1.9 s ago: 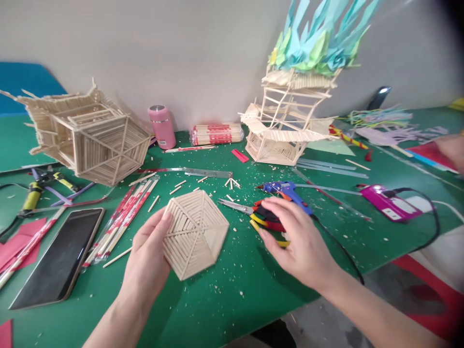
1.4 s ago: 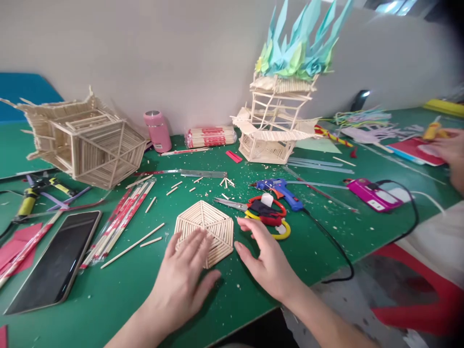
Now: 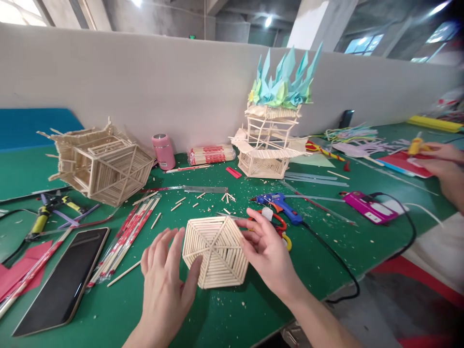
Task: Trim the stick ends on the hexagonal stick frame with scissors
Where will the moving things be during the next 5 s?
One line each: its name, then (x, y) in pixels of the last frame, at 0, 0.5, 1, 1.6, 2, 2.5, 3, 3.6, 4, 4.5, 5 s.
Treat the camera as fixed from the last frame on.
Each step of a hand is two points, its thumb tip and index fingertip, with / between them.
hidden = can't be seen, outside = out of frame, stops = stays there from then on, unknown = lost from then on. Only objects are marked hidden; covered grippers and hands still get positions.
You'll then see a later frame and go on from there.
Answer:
hexagonal stick frame: (214, 251) (215, 273) (221, 253) (215, 247) (214, 251) (218, 265) (220, 271) (223, 276) (226, 275) (225, 278) (226, 280)
blue hot glue gun: (277, 203) (277, 203) (277, 203) (276, 202) (284, 192) (272, 236) (271, 245) (270, 250) (272, 251) (274, 254) (277, 254)
left hand: (192, 254)/(188, 231) (220, 240)/(224, 247) (223, 226)/(223, 236) (217, 220)/(218, 230) (215, 219)/(219, 229) (215, 231)/(217, 240) (215, 233)/(217, 248) (217, 235)/(218, 251) (218, 238)/(216, 250) (217, 244)/(214, 255) (218, 245)/(215, 258)
right hand: (241, 238)/(246, 212) (237, 246)/(233, 216) (232, 225)/(232, 202) (282, 210)/(284, 203) (288, 201)/(283, 203) (275, 252)/(264, 238) (273, 264)/(261, 238) (275, 271)/(264, 247) (279, 277)/(267, 249) (281, 279)/(270, 254) (284, 279)/(272, 252)

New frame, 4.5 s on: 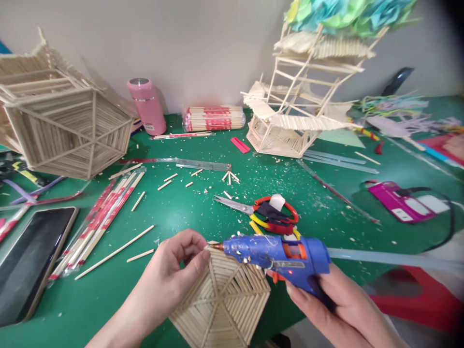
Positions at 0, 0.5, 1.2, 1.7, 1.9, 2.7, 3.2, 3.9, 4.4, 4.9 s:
hexagonal stick frame: (219, 298) (220, 300) (220, 305) (220, 308) (220, 308) (222, 310) (223, 310) (221, 312) (220, 315) (218, 316)
blue hot glue gun: (283, 258) (287, 259) (288, 259) (296, 263) (295, 262) (298, 265) (300, 266) (305, 271) (302, 270) (301, 270)
left hand: (211, 248)/(207, 259) (213, 249)/(208, 263) (214, 259)/(210, 270) (215, 262)/(211, 273) (216, 262)/(210, 273) (217, 261)/(213, 274) (217, 260)/(213, 274) (216, 264)/(212, 277) stops
right hand: (290, 293)/(277, 257) (294, 293)/(282, 256) (298, 294)/(285, 258) (304, 297)/(290, 261) (303, 294)/(289, 258) (302, 294)/(289, 257) (307, 296)/(291, 268) (311, 300)/(295, 267) (310, 301)/(294, 265) (307, 300)/(292, 266)

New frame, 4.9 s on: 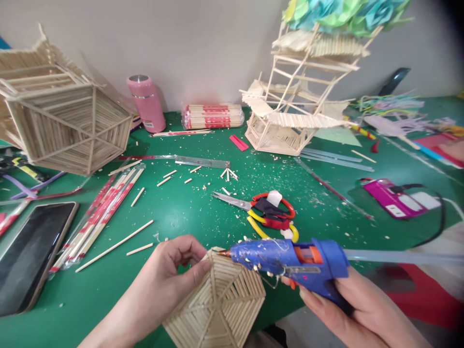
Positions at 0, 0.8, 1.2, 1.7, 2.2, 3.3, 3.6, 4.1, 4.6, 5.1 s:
blue hot glue gun: (296, 262) (303, 265) (307, 265) (294, 262) (296, 263) (297, 262) (294, 261) (293, 261) (297, 262) (304, 266)
right hand: (301, 289)/(287, 258) (309, 292)/(296, 258) (313, 294)/(297, 261) (302, 291)/(287, 254) (303, 291)/(288, 252) (303, 289)/(290, 256) (303, 290)/(289, 255) (300, 288)/(287, 252) (303, 289)/(290, 256) (308, 293)/(295, 261)

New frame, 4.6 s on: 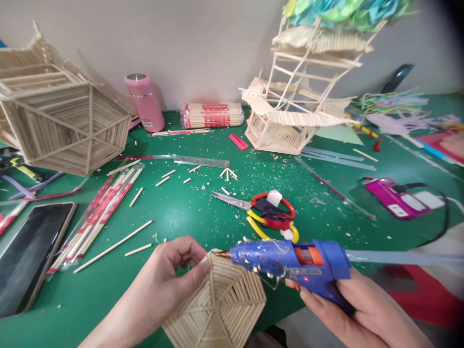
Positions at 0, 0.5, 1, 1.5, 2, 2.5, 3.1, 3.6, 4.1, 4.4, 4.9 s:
hexagonal stick frame: (215, 306) (216, 306) (212, 299) (208, 285) (212, 287) (212, 289) (212, 292) (211, 308) (214, 327) (214, 333) (214, 329)
blue hot glue gun: (297, 263) (304, 267) (325, 238) (289, 179) (288, 183) stops
left hand: (212, 258)/(209, 271) (211, 260)/(207, 273) (208, 256)/(203, 268) (206, 242)/(198, 252) (213, 246)/(205, 257) (212, 246)/(208, 255) (215, 248)/(209, 258) (214, 254)/(208, 249) (217, 269)/(218, 253) (216, 276)/(223, 264) (217, 273)/(219, 256)
right hand: (303, 291)/(290, 257) (308, 295)/(295, 263) (330, 245)/(323, 252) (292, 182)/(296, 184) (232, 238)/(228, 243) (228, 241)/(227, 250) (230, 243)/(226, 253) (226, 250)/(227, 259) (228, 260)/(229, 270) (227, 265)/(230, 275) (223, 254)/(222, 261)

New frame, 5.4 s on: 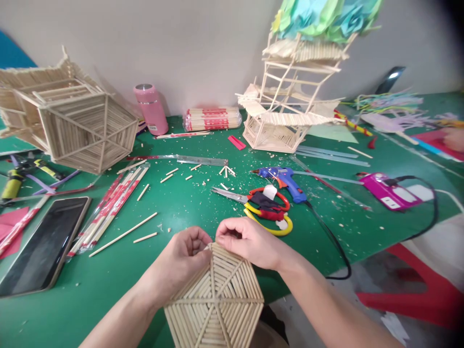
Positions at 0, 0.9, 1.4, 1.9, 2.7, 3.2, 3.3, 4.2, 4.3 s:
hexagonal stick frame: (215, 299) (214, 294) (214, 294) (214, 295) (213, 299) (211, 297) (211, 297) (205, 284) (193, 253)
left hand: (217, 253)/(212, 250) (218, 246)/(212, 245) (219, 245)/(212, 246) (218, 247)/(213, 247) (215, 249)/(211, 249) (213, 249)/(209, 248) (213, 249)/(208, 248) (203, 233)/(196, 234) (187, 211)/(184, 211)
right hand: (218, 240)/(222, 248) (226, 239)/(231, 248) (226, 239)/(230, 247) (223, 238)/(228, 247) (223, 242)/(227, 250) (219, 238)/(225, 248) (218, 238)/(224, 247) (221, 215)/(220, 220) (229, 198)/(225, 199)

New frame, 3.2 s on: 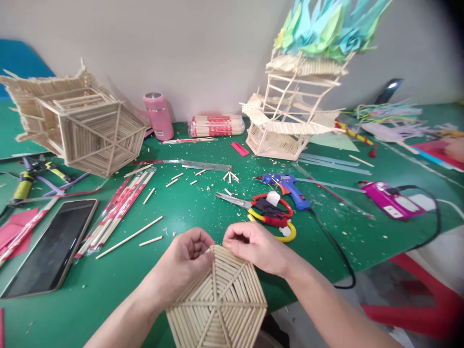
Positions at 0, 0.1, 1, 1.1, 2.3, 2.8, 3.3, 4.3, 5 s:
hexagonal stick frame: (217, 303) (216, 303) (210, 289) (198, 257) (202, 226) (194, 226) (194, 226) (200, 226) (200, 226)
left hand: (219, 253)/(215, 253) (219, 253)/(214, 253) (209, 238)/(202, 238) (193, 215)/(190, 215) (190, 216)/(189, 196) (111, 235)/(98, 213) (178, 267)/(176, 235) (82, 246)/(68, 229) (83, 219)/(57, 212)
right hand: (225, 243)/(231, 253) (224, 243)/(230, 252) (227, 220)/(226, 225) (235, 203)/(231, 204) (251, 211)/(247, 203) (195, 216)/(195, 184) (189, 208)/(189, 177) (215, 190)/(203, 173) (244, 197)/(243, 190)

